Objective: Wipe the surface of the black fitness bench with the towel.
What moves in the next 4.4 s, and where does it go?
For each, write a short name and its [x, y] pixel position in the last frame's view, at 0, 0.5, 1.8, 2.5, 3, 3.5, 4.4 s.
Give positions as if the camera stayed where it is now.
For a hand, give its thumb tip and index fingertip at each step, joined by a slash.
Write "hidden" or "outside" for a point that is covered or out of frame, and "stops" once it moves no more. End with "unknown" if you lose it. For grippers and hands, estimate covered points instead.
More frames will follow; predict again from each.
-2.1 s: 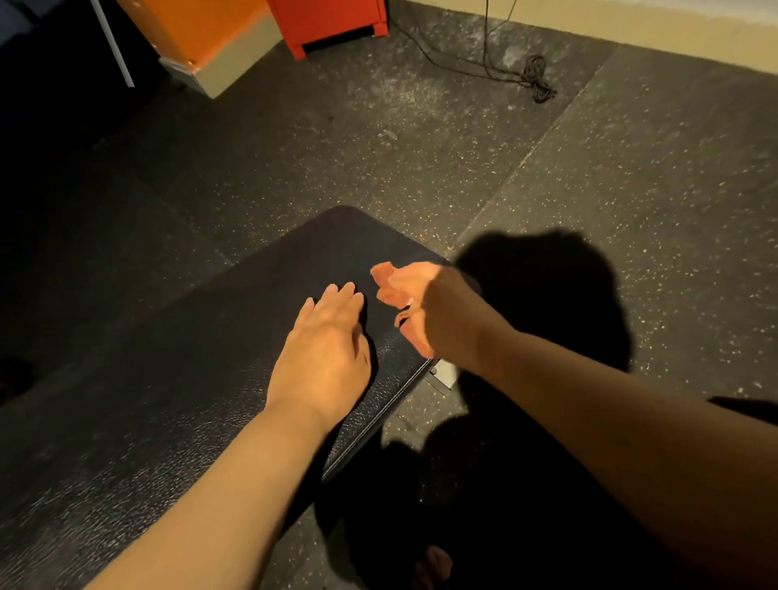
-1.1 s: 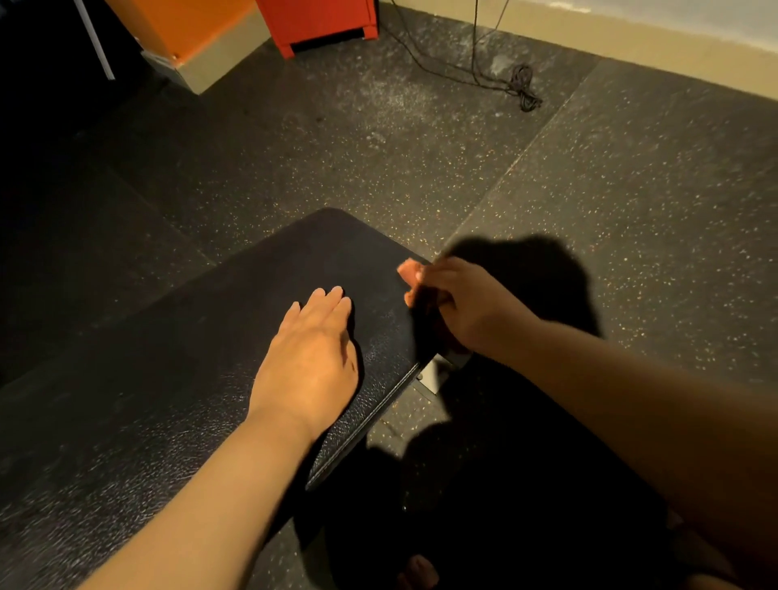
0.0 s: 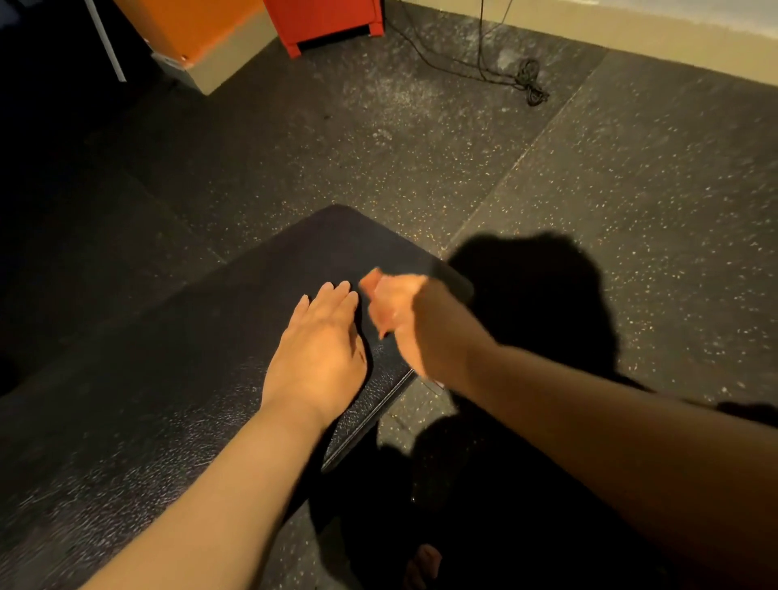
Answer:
small orange towel: [378, 302] [394, 294] [342, 353] [351, 358] [327, 409] [360, 344] [290, 403]
left hand: [347, 321]/[356, 274] [348, 319]/[355, 276] [275, 399]/[299, 336] [267, 426]/[289, 360] [261, 448]/[294, 373] [261, 450]/[266, 385] [217, 489]/[209, 428]
right hand: [388, 317]/[386, 312] [413, 304]/[397, 274] [360, 376]/[339, 352] [361, 378]/[342, 366] [357, 440]/[323, 410] [390, 367]/[364, 362] [305, 413]/[273, 402]

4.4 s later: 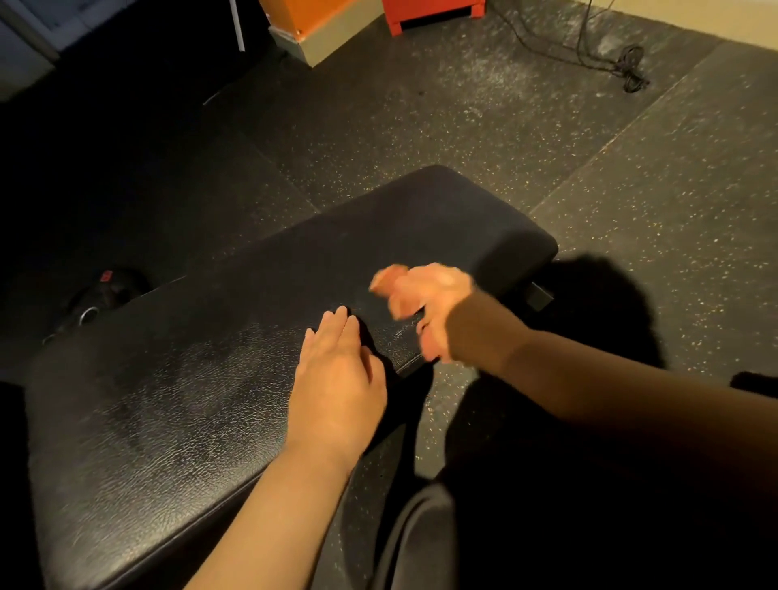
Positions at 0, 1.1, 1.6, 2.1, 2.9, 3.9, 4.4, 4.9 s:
small orange towel: [406, 300] [376, 323] [322, 323] [223, 336] [180, 407] [77, 390] [97, 321] [258, 281]
left hand: [358, 343]/[350, 305] [354, 361]/[370, 307] [295, 369]/[311, 324] [229, 382]/[236, 356] [167, 476]/[153, 424] [75, 438]/[83, 413] [131, 355]/[120, 339] [254, 321]/[254, 288]
right hand: [416, 310]/[393, 298] [408, 313]/[410, 278] [405, 317]/[411, 293] [405, 316]/[416, 301] [360, 339]/[367, 299] [310, 382]/[306, 328] [304, 377]/[298, 321] [308, 379]/[291, 318]

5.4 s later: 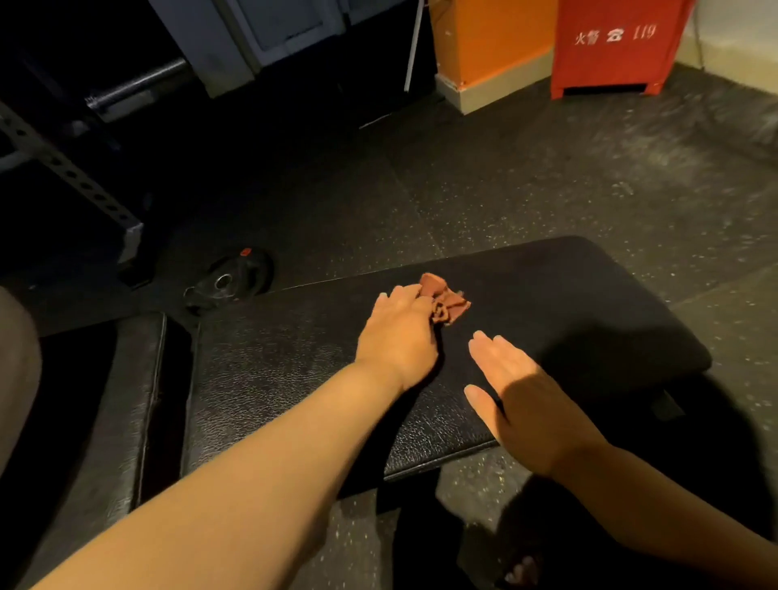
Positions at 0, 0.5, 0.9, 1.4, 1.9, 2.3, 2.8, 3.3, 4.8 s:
small orange towel: [441, 300] [453, 268] [477, 269] [531, 295] [548, 299] [534, 298] [531, 303] [493, 322] [501, 297]
left hand: [426, 326]/[431, 303] [455, 290]/[449, 282] [474, 296]/[472, 281] [544, 317]/[536, 294] [539, 318]/[545, 295] [523, 318]/[536, 296] [504, 314]/[517, 286] [475, 341]/[477, 318] [496, 311]/[494, 297]
right hand: [470, 386]/[473, 333] [522, 355]/[526, 313] [534, 346]/[535, 311] [564, 349]/[573, 315] [560, 357]/[575, 315] [575, 357]/[573, 314] [580, 353]/[578, 308] [564, 354]/[574, 316] [561, 355]/[573, 315]

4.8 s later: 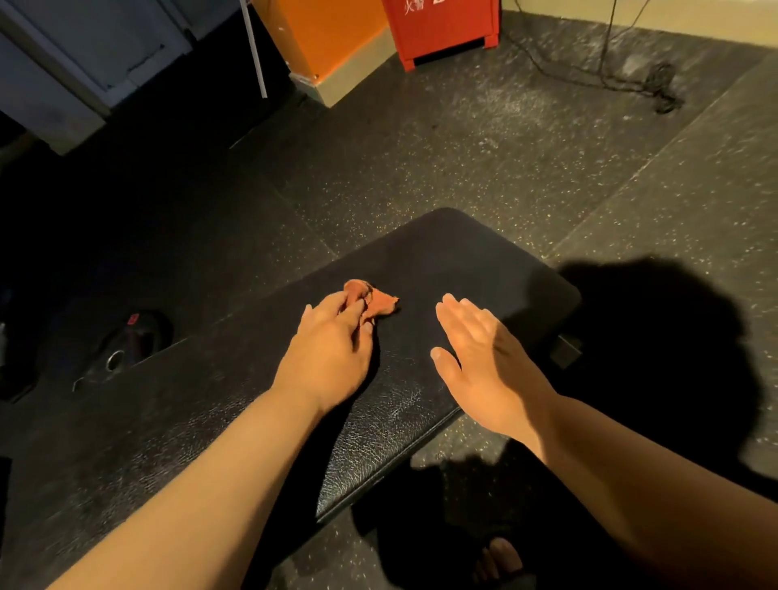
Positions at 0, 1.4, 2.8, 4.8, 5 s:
small orange towel: [367, 302] [373, 358] [379, 392] [386, 360] [371, 342]
left hand: [364, 320]/[364, 303] [338, 356]/[321, 321] [353, 392]/[356, 346] [318, 413]/[316, 347] [325, 410]/[329, 342]
right hand: [438, 345]/[442, 298] [377, 405]/[369, 352] [380, 436]/[370, 429] [399, 363]/[364, 358] [348, 383]/[336, 357]

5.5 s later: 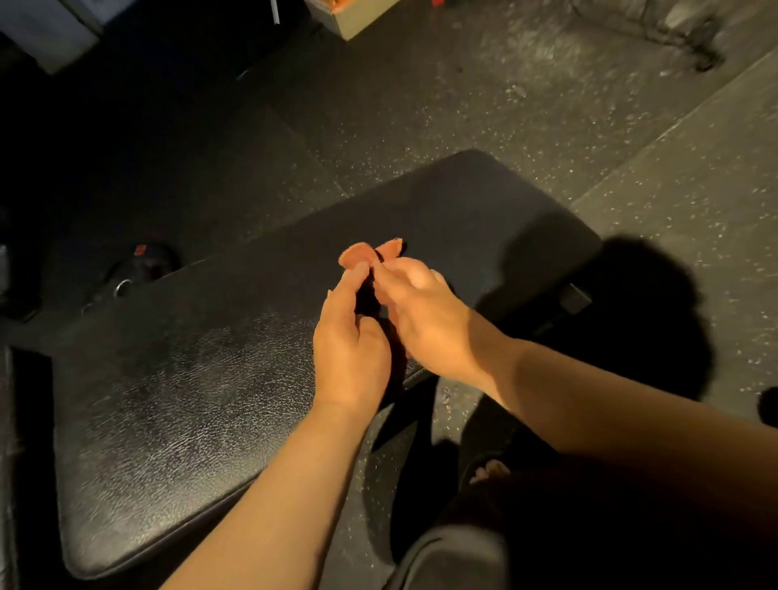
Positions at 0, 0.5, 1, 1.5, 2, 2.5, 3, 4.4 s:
small orange towel: [373, 260] [415, 269] [457, 253] [532, 229] [509, 225] [470, 225] [490, 227] [467, 142]
left hand: [360, 325]/[365, 264] [366, 330]/[377, 270] [404, 299]/[398, 283] [447, 279]/[441, 248] [464, 277]/[455, 239] [478, 272]/[457, 258] [481, 229]/[470, 243] [480, 179]/[465, 153]
right hand: [364, 300]/[361, 292] [423, 267]/[425, 271] [459, 247]/[471, 259] [527, 253]/[512, 246] [518, 256]/[498, 248] [496, 254]/[476, 222] [501, 251]/[500, 186] [532, 232]/[544, 188]

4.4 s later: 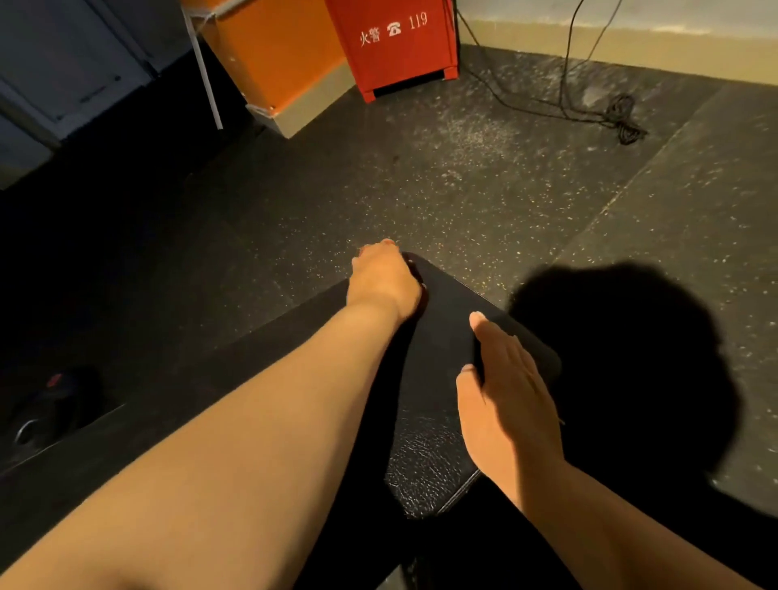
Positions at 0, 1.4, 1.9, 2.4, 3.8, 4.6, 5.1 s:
small orange towel: [391, 247] [459, 292] [439, 356] [379, 382] [272, 508] [261, 541] [289, 519]
left hand: [412, 287]/[392, 257] [478, 316]/[481, 289] [396, 389]/[416, 321] [328, 459]/[358, 390] outside/[221, 527] outside/[231, 537] outside/[231, 526]
right hand: [475, 357]/[480, 302] [517, 331]/[500, 297] [446, 371]/[445, 334] [387, 416]/[386, 373] [295, 556]/[266, 504] outside/[298, 555] [278, 533]/[314, 504]

